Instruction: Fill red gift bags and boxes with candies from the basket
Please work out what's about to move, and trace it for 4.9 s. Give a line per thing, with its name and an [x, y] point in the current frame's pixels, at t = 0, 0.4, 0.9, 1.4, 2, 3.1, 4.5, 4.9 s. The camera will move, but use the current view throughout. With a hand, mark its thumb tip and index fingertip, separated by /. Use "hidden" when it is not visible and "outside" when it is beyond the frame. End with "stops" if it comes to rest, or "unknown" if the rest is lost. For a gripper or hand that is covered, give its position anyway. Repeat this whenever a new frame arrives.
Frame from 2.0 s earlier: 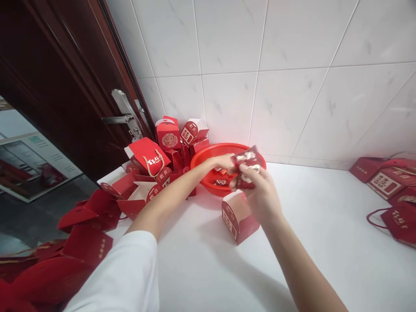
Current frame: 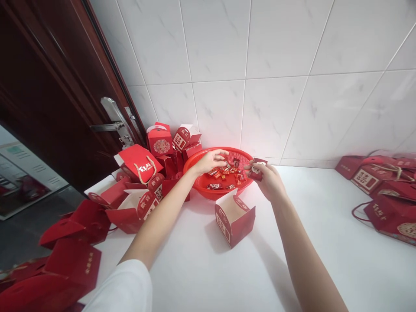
left hand: [228, 166]/[228, 156] [244, 167]/[243, 165] [228, 165]/[231, 162] [226, 169]/[224, 168] [221, 170]/[230, 159] [217, 166]/[216, 166] [222, 158]/[227, 161] [233, 156]/[236, 152]
right hand: [251, 162]/[252, 164] [245, 161]/[247, 166] [250, 164]/[253, 163] [254, 164]/[256, 162] [251, 166]/[253, 164] [243, 165]/[247, 166] stops

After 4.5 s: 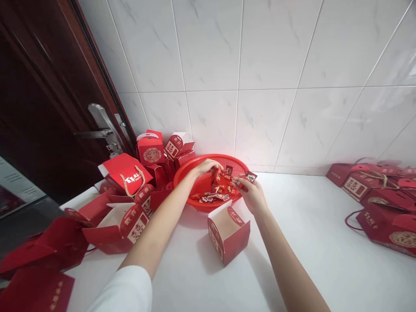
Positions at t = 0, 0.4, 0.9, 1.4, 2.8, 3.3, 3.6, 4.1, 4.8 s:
left hand: [216, 167]/[221, 170] [227, 166]/[230, 162] [234, 180]/[236, 169] [231, 179]/[236, 171] [221, 179]/[223, 177] [221, 178]/[223, 178] [222, 178]/[224, 178] [224, 179]/[226, 179] [216, 178]/[222, 169]
right hand: [237, 176]/[241, 176] [237, 176]/[241, 176] [236, 177]/[239, 176] [236, 176]/[236, 175] [240, 173]/[244, 177] [240, 173]/[243, 177] [240, 174]/[243, 176] [240, 173]/[241, 175] [241, 168]/[242, 163]

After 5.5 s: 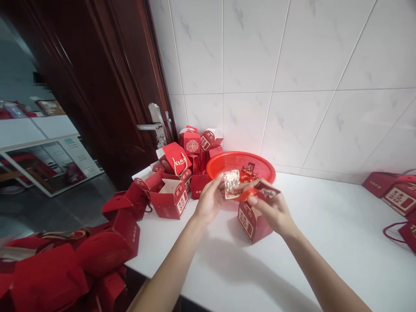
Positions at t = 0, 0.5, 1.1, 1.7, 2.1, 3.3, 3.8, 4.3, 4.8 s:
red gift box with double-happiness label: [255, 221] [255, 221] [255, 221] [255, 221] [255, 221] [255, 221] [255, 221] [255, 221] [258, 212]
bunch of red wrapped candies: [259, 192] [260, 239] [263, 235] [260, 236] [256, 237] [256, 238] [251, 241] [317, 221] [310, 218]
cream patterned candy packet: [231, 184] [233, 220] [237, 220] [239, 222] [237, 220] [237, 228] [232, 233] [298, 202] [293, 200]
left hand: [225, 174]/[233, 177] [237, 220]/[238, 216] [237, 219]/[237, 210] [242, 226]/[240, 215] [242, 226]/[239, 218] [231, 223]/[238, 223] [229, 217]/[233, 222] [237, 216]/[233, 207] [253, 234]/[239, 201]
right hand: [248, 196]/[241, 191] [252, 240]/[242, 231] [256, 235]/[251, 237] [255, 235]/[251, 240] [251, 237]/[247, 240] [249, 235]/[246, 238] [248, 237]/[241, 243] [308, 214]/[305, 223] [302, 211]/[298, 217]

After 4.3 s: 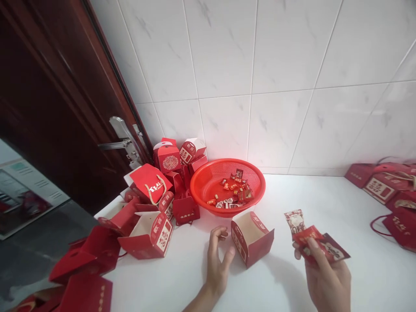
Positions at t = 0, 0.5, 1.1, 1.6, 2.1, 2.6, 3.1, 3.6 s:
red gift box with double-happiness label: [252, 237] [254, 238] [274, 268] [277, 281] [276, 285] [280, 281] [279, 278] [273, 273]
bunch of red wrapped candies: [318, 244] [311, 241] [315, 241] [280, 230] [272, 243] [276, 249] [272, 256] [263, 263]
cream patterned candy packet: [295, 223] [290, 222] [299, 227] [262, 243] [261, 271] [277, 265] [277, 277] [269, 267]
left hand: [231, 245]/[226, 231] [252, 262]/[232, 222] [250, 281]/[244, 227] [263, 257]/[268, 254] [270, 302]/[266, 249] [268, 309]/[257, 253] [268, 310]/[258, 254] [266, 299]/[256, 252]
right hand: [308, 238]/[306, 246] [301, 234]/[297, 238] [310, 234]/[304, 239] [276, 226]/[268, 227] [269, 244]/[268, 250] [277, 246]/[286, 252] [272, 247]/[268, 253] [260, 249]/[255, 253]

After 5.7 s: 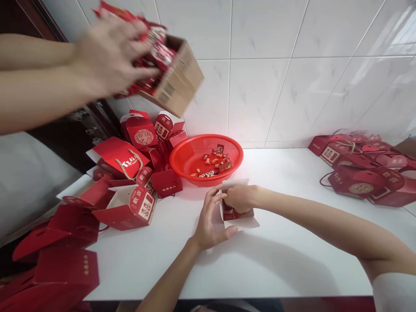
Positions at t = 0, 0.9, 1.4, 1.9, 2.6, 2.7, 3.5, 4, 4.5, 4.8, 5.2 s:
red gift box with double-happiness label: [238, 210] [231, 201] [227, 208] [226, 208] [228, 212] [229, 212] [221, 208] [228, 206] [229, 202] stops
left hand: [237, 228]/[227, 196] [223, 210]/[218, 194] [217, 199]/[215, 194] [218, 202]/[208, 184] [224, 205]/[228, 198] [224, 205]/[228, 198] [218, 199]/[218, 196] [232, 219]/[229, 199] [234, 216]/[231, 195] [233, 212]/[229, 194] [232, 214]/[228, 193]
right hand: [237, 208]/[235, 212] [247, 192]/[242, 180] [244, 198]/[236, 200] [243, 197]/[233, 190] [235, 197]/[228, 191] [234, 197]/[229, 192] [227, 214]/[221, 200] [233, 210]/[229, 187] [233, 207]/[230, 189] [233, 204]/[228, 193] [227, 212]/[227, 191]

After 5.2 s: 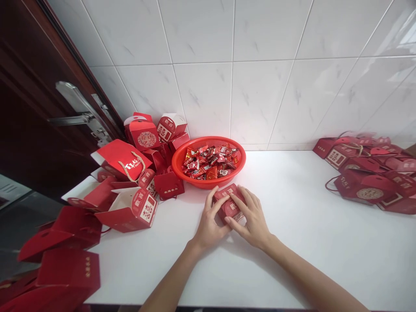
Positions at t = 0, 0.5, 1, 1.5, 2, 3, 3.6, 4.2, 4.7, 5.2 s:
red gift box with double-happiness label: [230, 205] [230, 204] [269, 181] [331, 188] [344, 188] stops
red gift bag with round gold emblem: [169, 185] [169, 185] [169, 185] [169, 185] [169, 185] [197, 210] [229, 207] [232, 214] stops
left hand: [234, 218]/[229, 196] [233, 218]/[227, 192] [233, 219]/[227, 193] [228, 214]/[224, 195] [176, 186]/[172, 179] [182, 194]/[179, 204] [217, 213]/[224, 216] [221, 213]/[225, 194] [211, 210]/[217, 192] [213, 206]/[218, 197]
right hand: [229, 215]/[229, 194] [227, 215]/[230, 192] [268, 183]/[272, 171] [329, 180]/[345, 175] [305, 177]/[309, 168] [250, 194]/[247, 188] [243, 198]/[239, 209] [237, 209]/[231, 207] [240, 204]/[243, 189] [250, 195]/[242, 186]

